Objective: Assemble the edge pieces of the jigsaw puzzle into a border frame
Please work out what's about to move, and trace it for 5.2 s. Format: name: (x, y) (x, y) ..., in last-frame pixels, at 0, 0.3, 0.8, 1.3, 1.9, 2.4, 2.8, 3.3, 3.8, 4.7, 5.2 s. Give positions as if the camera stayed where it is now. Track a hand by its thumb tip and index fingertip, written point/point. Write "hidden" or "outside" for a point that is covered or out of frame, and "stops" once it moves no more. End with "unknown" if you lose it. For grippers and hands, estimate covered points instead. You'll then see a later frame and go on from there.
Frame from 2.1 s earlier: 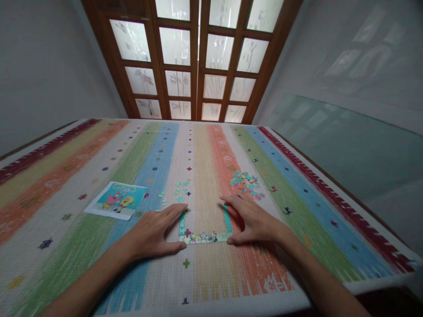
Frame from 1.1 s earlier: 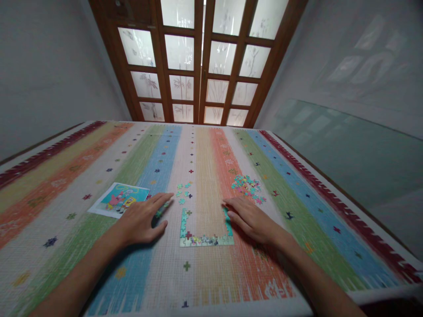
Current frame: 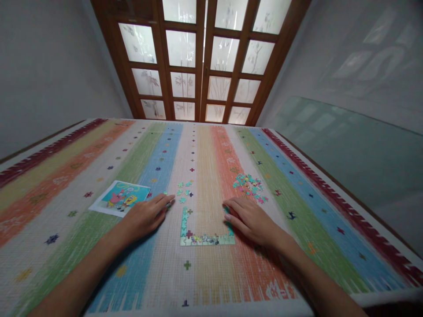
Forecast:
turquoise puzzle edge piece: hidden (160, 206) (160, 206) (160, 206) (160, 206) (157, 206) (159, 207) (188, 207) stops
left hand: (164, 209)/(175, 199) (158, 213)/(172, 195) (157, 201)/(160, 192) (150, 206)/(159, 201) (155, 208)/(156, 208) (154, 209)/(155, 208) (158, 203)/(158, 206) (186, 204)/(189, 208) (187, 204)/(191, 209) (189, 232)/(190, 209) (182, 232)/(190, 209)

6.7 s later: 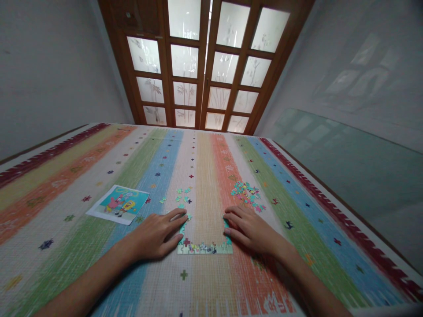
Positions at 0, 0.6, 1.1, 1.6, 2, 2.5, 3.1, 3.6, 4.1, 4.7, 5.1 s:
turquoise puzzle edge piece: (163, 201) (163, 201) (163, 201) (163, 201) (164, 200) (163, 202) (165, 201) (167, 206) (194, 223) (195, 216) (195, 215)
left hand: (179, 235)/(189, 220) (178, 238)/(186, 225) (180, 237)/(189, 225) (164, 204)/(163, 198) (161, 203)/(164, 200) (165, 202)/(162, 203) (163, 203)/(166, 201) (168, 206)/(166, 207) (191, 224)/(193, 228) (191, 223)/(194, 225) (192, 230)/(196, 213)

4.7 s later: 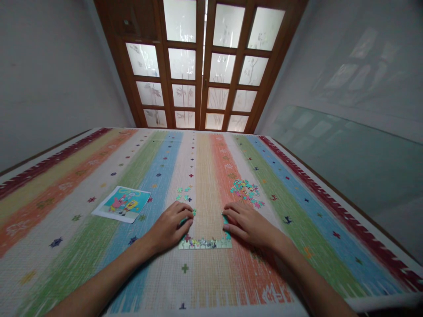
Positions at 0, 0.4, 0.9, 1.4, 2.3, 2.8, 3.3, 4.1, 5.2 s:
left hand: (191, 220)/(194, 222) (192, 227)/(196, 211) (193, 231)/(199, 218) (191, 229)/(197, 221) (187, 225)/(193, 223) (187, 225)/(194, 224) (186, 226)/(192, 225) (186, 226)/(192, 226) (166, 219)/(170, 210)
right hand: (223, 227)/(222, 221) (223, 227)/(223, 222) (223, 227)/(223, 221) (224, 227)/(222, 220) (199, 249)/(194, 230) (199, 236)/(195, 227) (193, 219)/(193, 215) (193, 217)/(191, 215) (218, 218)/(216, 215)

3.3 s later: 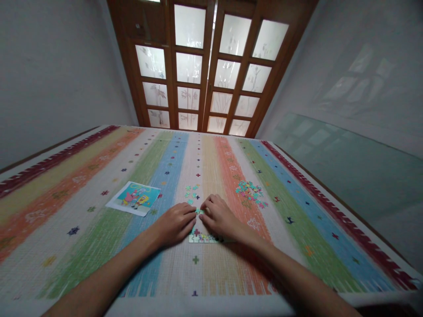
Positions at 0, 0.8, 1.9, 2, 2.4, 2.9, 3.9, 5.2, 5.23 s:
turquoise puzzle edge piece: (188, 188) (188, 188) (188, 188) (188, 188) (188, 188) (189, 189) (192, 193) (208, 214) (208, 214)
left hand: (196, 220)/(200, 220) (195, 221)/(200, 221) (176, 213)/(179, 206) (176, 214)/(178, 208) (181, 210)/(179, 205) (191, 203)/(192, 190) (194, 202)/(194, 196) (195, 220)/(202, 213) (195, 220)/(202, 216)
right hand: (200, 215)/(201, 212) (201, 214)/(198, 212) (224, 215)/(222, 213) (225, 216)/(223, 214) (229, 214)/(228, 214) (230, 207)/(227, 208) (221, 212)/(220, 213) (210, 220)/(211, 216) (210, 219)/(212, 216)

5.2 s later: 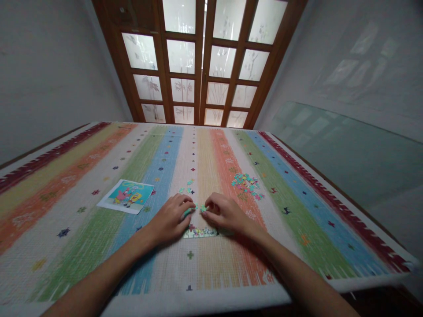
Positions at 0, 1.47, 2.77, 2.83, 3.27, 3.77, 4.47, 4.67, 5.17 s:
turquoise puzzle edge piece: (203, 209) (216, 196) (210, 203) (208, 203) (200, 206) stops
left hand: (190, 215)/(196, 211) (170, 209)/(173, 204) (192, 220)/(195, 217) (192, 220)/(196, 217) (192, 220)/(196, 217) (192, 221)/(196, 217) (192, 221)/(196, 217) (192, 221)/(196, 217) (174, 211)/(182, 206)
right hand: (205, 213)/(206, 211) (223, 199)/(216, 196) (212, 204)/(213, 204) (210, 204)/(211, 204) (205, 206)/(200, 207) (203, 207)/(200, 209) (203, 209)/(201, 212) (202, 210)/(201, 213) (205, 210)/(201, 211)

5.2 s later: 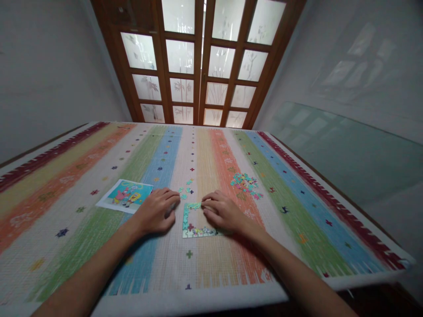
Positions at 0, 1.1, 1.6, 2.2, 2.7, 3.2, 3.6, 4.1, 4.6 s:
turquoise puzzle edge piece: hidden (173, 208) (175, 209) (195, 208) (197, 209) (204, 205) stops
left hand: (173, 211)/(182, 206) (167, 211)/(172, 209) (172, 209)/(171, 210) (193, 211)/(192, 212) (194, 212)/(195, 214) (184, 205)/(186, 214) (188, 211)/(195, 207) (195, 223)/(199, 217) (195, 223)/(199, 218)

